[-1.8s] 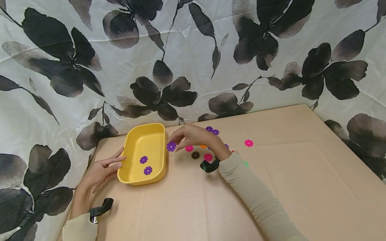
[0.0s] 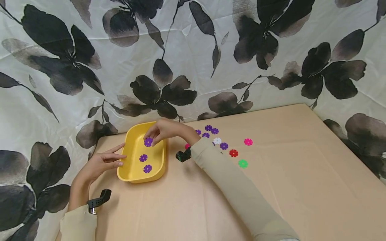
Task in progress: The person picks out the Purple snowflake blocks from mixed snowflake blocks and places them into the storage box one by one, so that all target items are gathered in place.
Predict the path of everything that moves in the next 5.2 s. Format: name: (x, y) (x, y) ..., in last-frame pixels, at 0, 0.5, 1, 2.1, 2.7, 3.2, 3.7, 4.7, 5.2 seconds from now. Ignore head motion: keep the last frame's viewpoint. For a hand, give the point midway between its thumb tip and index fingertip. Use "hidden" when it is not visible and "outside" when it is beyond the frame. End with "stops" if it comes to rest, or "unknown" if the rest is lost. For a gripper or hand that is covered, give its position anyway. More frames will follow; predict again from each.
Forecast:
purple snowflake block: (148, 142) (147, 138) (143, 140) (142, 142) (152, 151) stops
right hand: (147, 143) (145, 138) (141, 139) (140, 142) (145, 140) (184, 132) (214, 134) (227, 149) (226, 148)

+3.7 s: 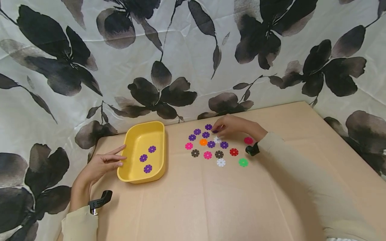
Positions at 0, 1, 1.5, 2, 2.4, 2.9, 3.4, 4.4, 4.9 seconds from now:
purple snowflake block: (224, 145) (226, 147) (226, 146) (225, 147) (225, 147) (224, 145) (222, 146) (214, 144) (211, 145)
right hand: (214, 135) (227, 151) (226, 149) (224, 151) (224, 150) (222, 149) (222, 150) (215, 147) (211, 147)

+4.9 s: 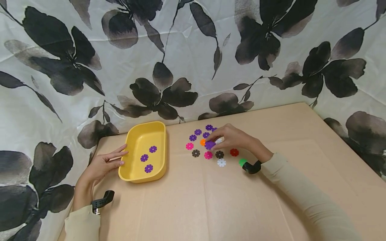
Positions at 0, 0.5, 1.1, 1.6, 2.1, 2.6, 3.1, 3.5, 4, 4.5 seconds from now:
purple snowflake block: (209, 145) (201, 144) (196, 146) (192, 145) (186, 144) (180, 144) (172, 146) (168, 149) (163, 150) (161, 151)
right hand: (208, 147) (201, 146) (195, 147) (191, 147) (185, 146) (179, 147) (171, 149) (166, 152) (161, 153) (159, 153)

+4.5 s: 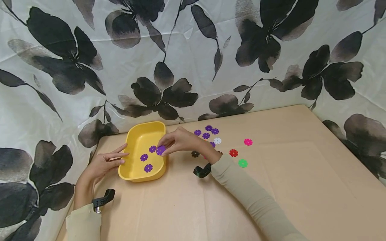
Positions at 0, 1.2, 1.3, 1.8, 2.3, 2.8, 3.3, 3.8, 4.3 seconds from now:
purple snowflake block: (161, 151) (151, 147) (150, 147) (150, 148) (147, 151) (145, 151) (145, 151) (145, 151) (147, 154)
right hand: (159, 153) (149, 149) (148, 149) (148, 150) (145, 152) (144, 151) (143, 151) stops

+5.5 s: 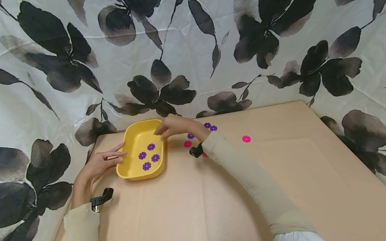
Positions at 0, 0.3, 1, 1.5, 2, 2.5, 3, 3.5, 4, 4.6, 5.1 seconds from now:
purple snowflake block: (210, 143) (210, 143) (210, 143) (210, 143) (210, 142) (210, 142) (210, 139) (209, 140) (205, 137) (201, 137) (197, 138)
right hand: (156, 139) (170, 139) (200, 143) (209, 144) (209, 144) (209, 145) (210, 140) (209, 142) (206, 137) (202, 138) (198, 139)

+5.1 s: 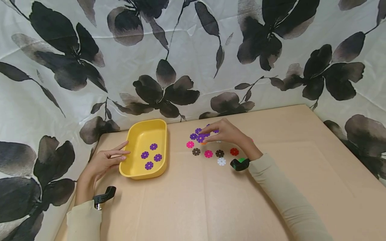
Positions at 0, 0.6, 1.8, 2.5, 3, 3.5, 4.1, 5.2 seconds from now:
purple snowflake block: (201, 138) (193, 140) (182, 143) (175, 143) (170, 146) (165, 148) (159, 149) (154, 151)
right hand: (201, 138) (194, 142) (182, 144) (175, 144) (169, 147) (164, 149) (159, 150) (152, 153)

